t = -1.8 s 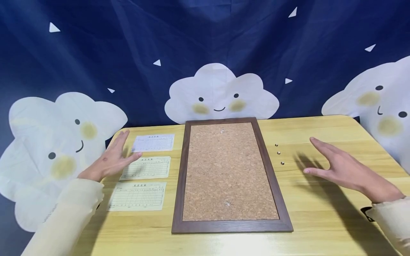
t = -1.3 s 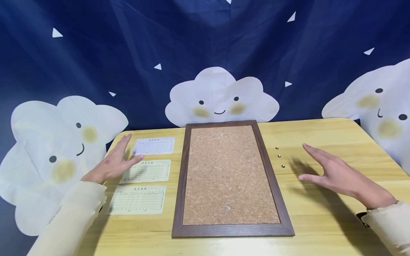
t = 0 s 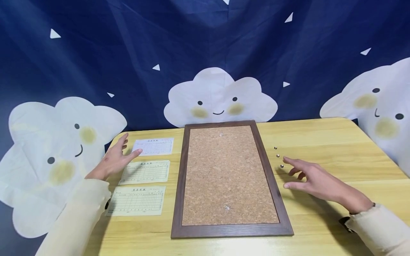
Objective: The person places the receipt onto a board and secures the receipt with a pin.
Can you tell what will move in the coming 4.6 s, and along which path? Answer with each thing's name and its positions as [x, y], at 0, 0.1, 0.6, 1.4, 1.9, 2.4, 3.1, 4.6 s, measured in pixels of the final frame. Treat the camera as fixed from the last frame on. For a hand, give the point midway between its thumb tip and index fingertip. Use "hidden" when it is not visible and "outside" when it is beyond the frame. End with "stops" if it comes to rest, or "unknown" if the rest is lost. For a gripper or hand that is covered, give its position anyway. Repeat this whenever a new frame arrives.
left hand: [131, 140] [132, 141] [139, 142] [134, 144] [134, 146] [134, 149] [133, 148] [132, 140]
right hand: [282, 172] [282, 172] [274, 174] [269, 178] stops

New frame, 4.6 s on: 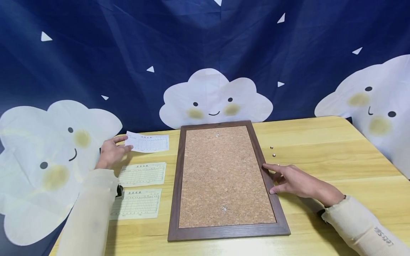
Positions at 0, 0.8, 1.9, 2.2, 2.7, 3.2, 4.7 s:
white paper receipt: [147, 143] [147, 139] [153, 134] [155, 134] [158, 131] [163, 130] [181, 130]
left hand: [127, 142] [125, 138] [132, 133] [134, 132] [137, 131] [142, 130] [160, 129]

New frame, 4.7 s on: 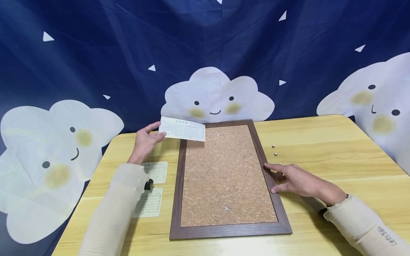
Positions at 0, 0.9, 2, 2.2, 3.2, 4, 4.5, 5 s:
white paper receipt: [182, 129] [191, 130] [204, 133] [206, 135] [211, 139] [215, 143] [216, 142] [218, 143]
left hand: [162, 128] [170, 129] [184, 130] [187, 131] [193, 135] [194, 140] [196, 140] [198, 141]

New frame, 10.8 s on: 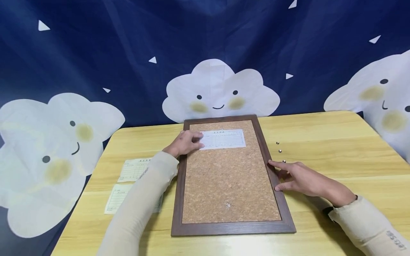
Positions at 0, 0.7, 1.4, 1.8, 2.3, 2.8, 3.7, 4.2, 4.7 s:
right hand: [271, 175] [272, 174] [278, 166] [281, 157] [283, 149] [284, 144] [284, 143] [281, 142] [280, 143]

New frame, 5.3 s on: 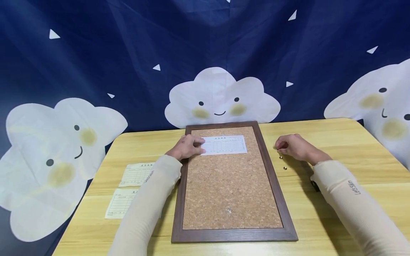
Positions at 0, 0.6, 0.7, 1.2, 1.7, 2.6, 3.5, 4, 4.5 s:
small metal thumbtack: [277, 149] [277, 149] [277, 149] [278, 149] [276, 143] [270, 140] [262, 140] [258, 139] [252, 136]
right hand: [278, 151] [279, 152] [278, 152] [278, 152] [277, 145] [270, 141] [260, 134] [257, 134] [250, 132]

